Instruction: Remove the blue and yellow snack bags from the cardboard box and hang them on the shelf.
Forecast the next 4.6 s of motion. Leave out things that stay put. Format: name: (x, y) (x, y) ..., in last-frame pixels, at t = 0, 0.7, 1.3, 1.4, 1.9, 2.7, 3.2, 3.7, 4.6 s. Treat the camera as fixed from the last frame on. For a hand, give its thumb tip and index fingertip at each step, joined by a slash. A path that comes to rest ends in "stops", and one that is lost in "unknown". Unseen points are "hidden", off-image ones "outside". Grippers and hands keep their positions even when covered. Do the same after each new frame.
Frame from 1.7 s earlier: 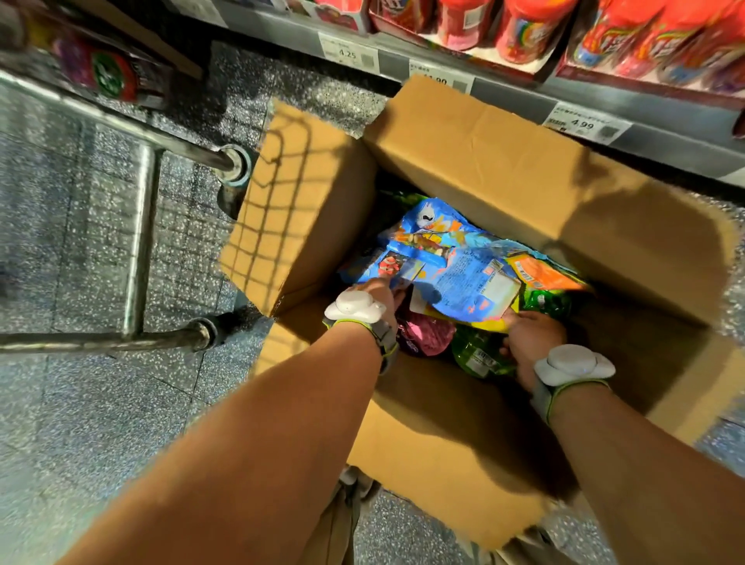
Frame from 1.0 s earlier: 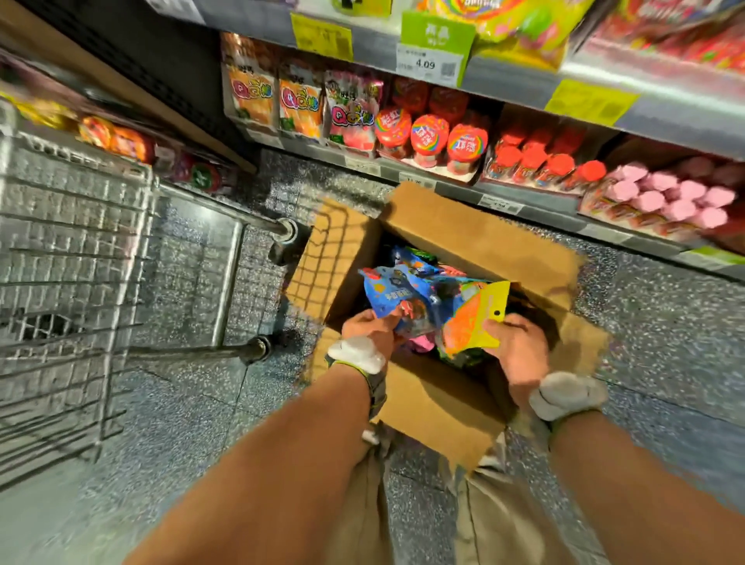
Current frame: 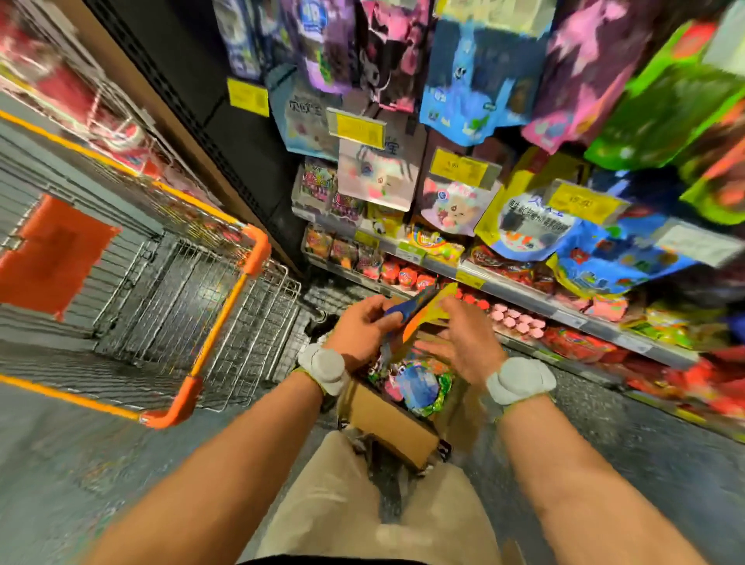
blue snack bag: (404, 312) (490, 187) (441, 144) (432, 137) (383, 95) outside outside hidden hidden
yellow snack bag: (428, 311) (510, 208) (474, 191) (470, 182) (465, 135) outside hidden hidden hidden
left hand: (396, 318)/(393, 324) (478, 213)/(487, 197) (436, 144)/(455, 143) (429, 135)/(451, 136) (405, 93)/(421, 87) outside unknown
right hand: (439, 301)/(429, 307) (505, 197)/(496, 193) (483, 149)/(527, 142) (480, 139)/(514, 141) (500, 76)/(514, 154) outside unknown

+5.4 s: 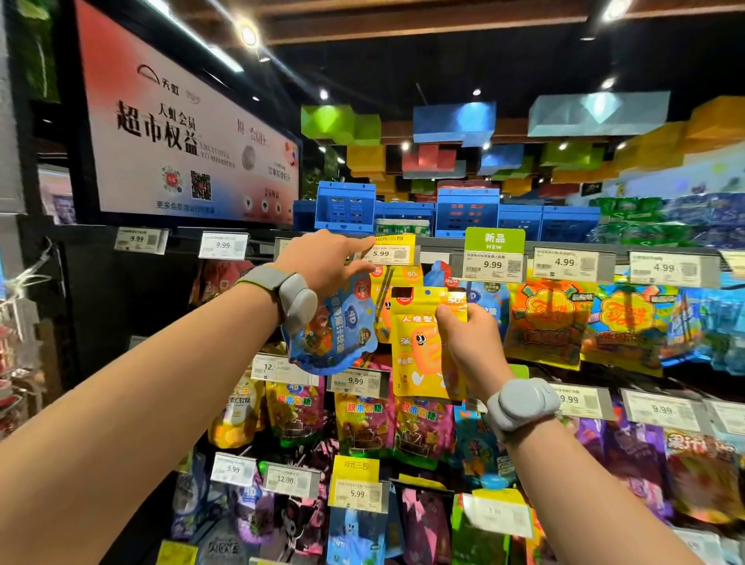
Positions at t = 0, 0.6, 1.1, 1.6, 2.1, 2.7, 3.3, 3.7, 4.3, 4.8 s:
blue snack bag: (334, 326) (331, 321) (328, 320) (327, 322) (328, 325) (343, 323) (370, 374) (381, 368) (465, 347) (501, 352)
yellow snack bag: (426, 343) (397, 314) (393, 306) (394, 305) (392, 298) (394, 291) stops
left hand: (377, 259)/(376, 229) (375, 246)/(375, 249) (375, 247)/(375, 250) (374, 250)/(375, 251) (375, 251)/(375, 254) (372, 251)/(374, 248) (368, 309)/(354, 341) (364, 310)/(355, 343) (443, 310)/(429, 307) (482, 283)/(482, 245)
right hand: (440, 297)/(444, 312) (411, 277)/(414, 300) (404, 287)/(408, 293) (406, 286)/(409, 292) (403, 282)/(416, 297) (394, 293)/(396, 305) (381, 332)/(383, 342) (391, 337)/(404, 342) (485, 331)/(482, 324) (524, 326)/(538, 336)

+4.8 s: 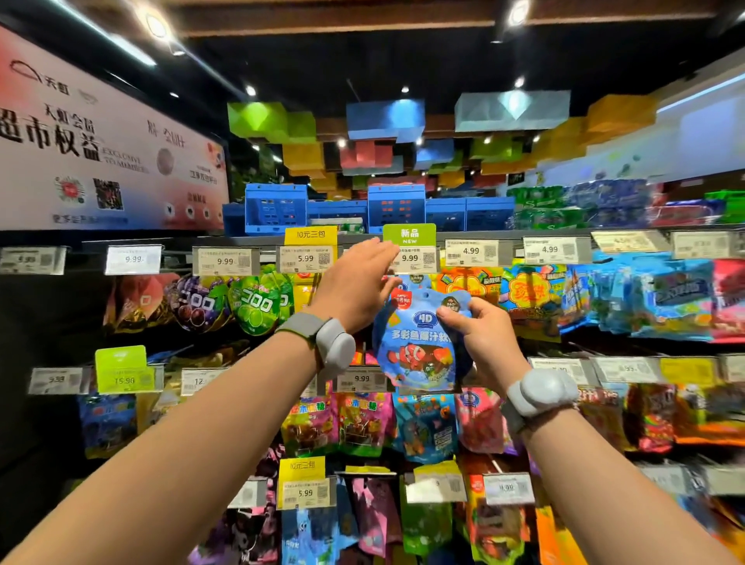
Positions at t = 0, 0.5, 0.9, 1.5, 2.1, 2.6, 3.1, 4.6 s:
blue snack bag: (421, 338) (424, 331) (417, 325) (400, 310) (399, 309) (397, 305) (402, 309) hidden
left hand: (399, 276)/(397, 240) (399, 274)/(394, 263) (409, 253)/(407, 245) (409, 249)/(405, 247) (411, 253)/(406, 249) (410, 255)/(403, 254) (405, 277)/(400, 253) outside
right hand: (440, 312)/(451, 319) (442, 305)/(455, 315) (440, 296)/(443, 304) (427, 287)/(430, 294) (416, 273)/(424, 292) (410, 270)/(426, 295) (426, 296)/(434, 301) outside

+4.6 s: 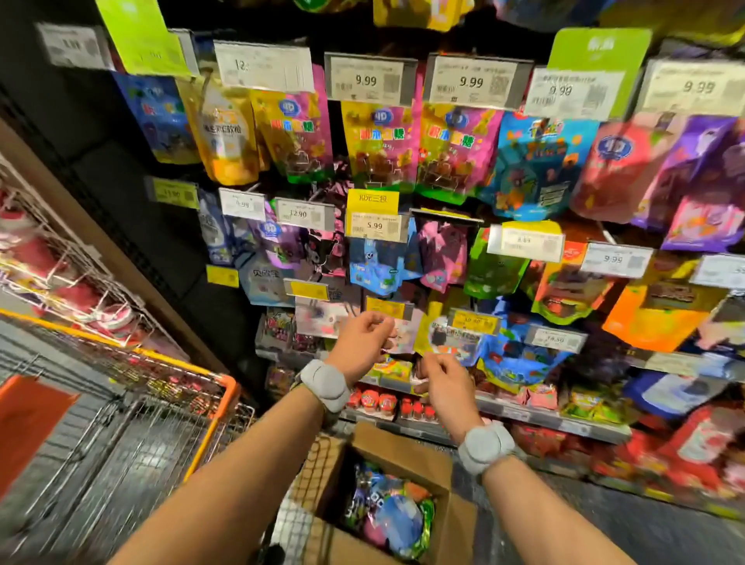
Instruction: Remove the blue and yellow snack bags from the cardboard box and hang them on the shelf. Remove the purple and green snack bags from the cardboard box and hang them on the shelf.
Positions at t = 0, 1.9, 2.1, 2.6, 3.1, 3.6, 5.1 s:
purple snack bag: (355, 503) (355, 503) (355, 503) (355, 503) (355, 503) (349, 496) (381, 476)
green snack bag: (424, 524) (424, 524) (424, 524) (424, 524) (424, 524) (406, 525) (399, 491)
left hand: (391, 319)/(393, 331) (361, 496)/(360, 504) (371, 494)/(367, 503) (377, 498)/(373, 510) (372, 496)/(355, 506) (369, 506)/(360, 509) (391, 481)/(381, 492)
right hand: (426, 351)/(419, 369) (417, 498)/(410, 536) (418, 517)/(417, 534) (414, 501)/(418, 517) (422, 508)/(425, 512) (406, 507)/(409, 512) (398, 472)/(400, 482)

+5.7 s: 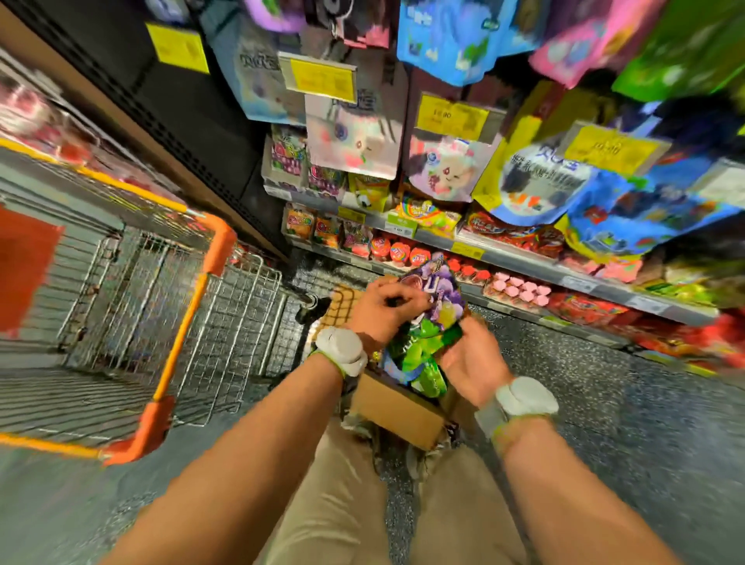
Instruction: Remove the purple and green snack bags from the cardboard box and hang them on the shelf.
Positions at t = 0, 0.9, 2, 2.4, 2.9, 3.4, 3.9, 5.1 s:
purple snack bag: (434, 291) (323, 216) (295, 202) (278, 57) outside outside hidden hidden
green snack bag: (428, 347) (398, 252) (495, 220) (421, 62) outside outside hidden hidden
left hand: (421, 305)/(420, 302) (358, 231)/(352, 232) (310, 163)/(310, 123) (347, 19)/(391, 31) outside outside unknown
right hand: (444, 308)/(425, 296) (412, 237)/(421, 227) (510, 167)/(516, 178) outside/(427, 11) outside outside unknown

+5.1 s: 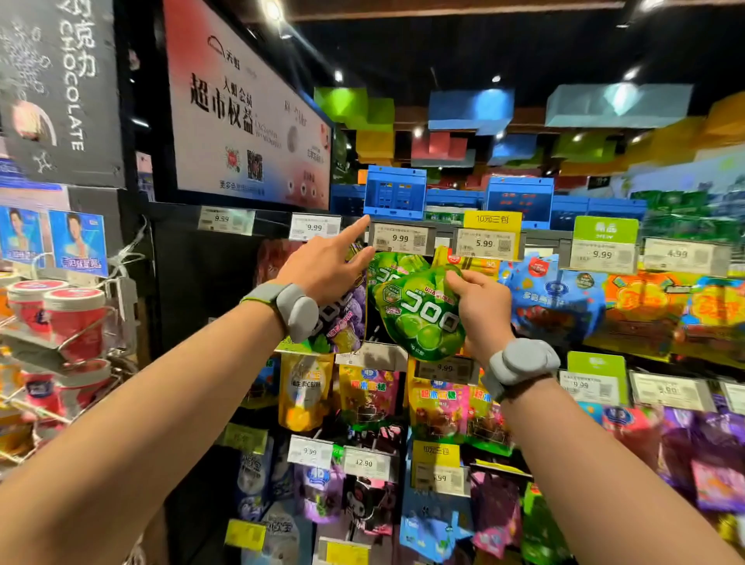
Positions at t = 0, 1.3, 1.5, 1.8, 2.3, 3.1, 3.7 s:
purple snack bag: (340, 312) (344, 292) (344, 293) (345, 296) (347, 296) (352, 299) (353, 314)
green snack bag: (424, 312) (394, 290) (393, 288) (392, 289) (395, 286) (399, 281) (399, 281)
left hand: (373, 246)/(368, 210) (382, 224)/(386, 222) (382, 225)/(385, 222) (383, 227)/(385, 225) (382, 228)/(384, 224) (382, 228)/(383, 225) (352, 242)/(331, 279)
right hand: (440, 270)/(447, 269) (412, 263)/(402, 258) (408, 259)/(399, 257) (407, 255)/(399, 255) (405, 253)/(405, 272) (403, 276)/(408, 268) (382, 327)/(380, 331)

